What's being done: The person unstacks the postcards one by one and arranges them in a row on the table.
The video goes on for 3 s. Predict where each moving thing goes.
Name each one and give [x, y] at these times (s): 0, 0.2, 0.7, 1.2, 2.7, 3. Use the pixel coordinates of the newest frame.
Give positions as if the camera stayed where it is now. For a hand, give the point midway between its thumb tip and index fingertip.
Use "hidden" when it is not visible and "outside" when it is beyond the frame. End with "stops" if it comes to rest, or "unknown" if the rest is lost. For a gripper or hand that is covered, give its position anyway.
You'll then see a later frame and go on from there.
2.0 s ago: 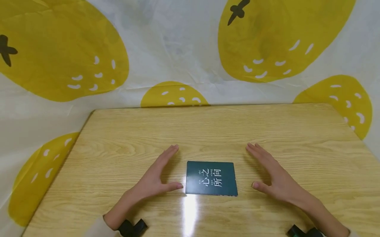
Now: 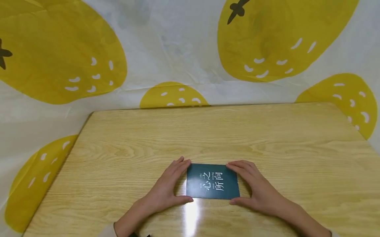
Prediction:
dark green postcard with four large white characters: [213, 181] [212, 182] [213, 181] [212, 180] [211, 176] [210, 167]
left hand: [195, 182] [195, 182] [195, 181] [195, 181] [195, 176] [193, 166]
right hand: [232, 185] [232, 185] [233, 184] [232, 183] [230, 179] [229, 171]

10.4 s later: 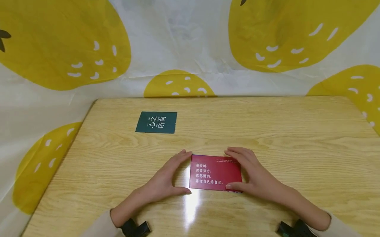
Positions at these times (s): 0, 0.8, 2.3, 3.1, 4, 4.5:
red postcard with white text: [216, 173] [216, 172] [217, 171] [215, 154] [211, 131] [207, 124]
left hand: [195, 174] [197, 172] [200, 172] [196, 153] [193, 131] [191, 123]
right hand: [230, 170] [230, 176] [232, 176] [237, 161] [234, 136] [228, 126]

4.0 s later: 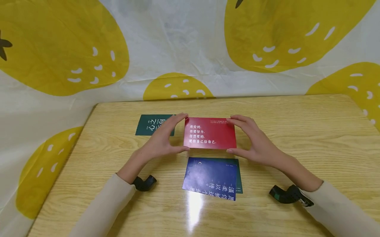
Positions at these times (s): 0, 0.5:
red postcard with white text: [210, 133] [206, 125]
left hand: [191, 133] [189, 125]
right hand: [232, 137] [226, 127]

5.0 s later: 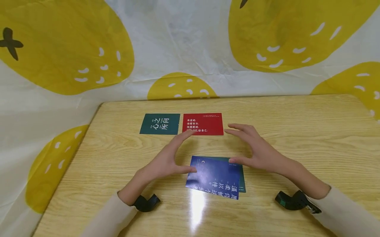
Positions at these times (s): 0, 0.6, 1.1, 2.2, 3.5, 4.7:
blue postcard with white text: [214, 176] [214, 176] [214, 176] [213, 176] [216, 173] [231, 154]
left hand: [200, 151] [194, 172] [197, 179] [199, 175] [200, 172] [214, 155]
right hand: [232, 147] [235, 172] [234, 184] [232, 182] [238, 178] [259, 159]

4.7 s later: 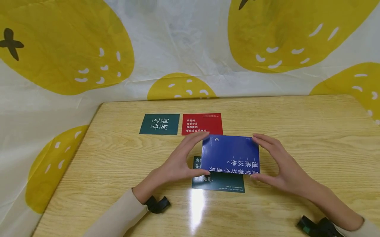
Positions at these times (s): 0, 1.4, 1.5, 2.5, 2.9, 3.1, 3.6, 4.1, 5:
blue postcard with white text: [230, 154] [244, 125] [245, 126] [246, 122] stops
left hand: [214, 155] [230, 124] [231, 124] [231, 122] [232, 123] [232, 124] [231, 124] [231, 124] [229, 121]
right hand: [258, 158] [267, 128] stops

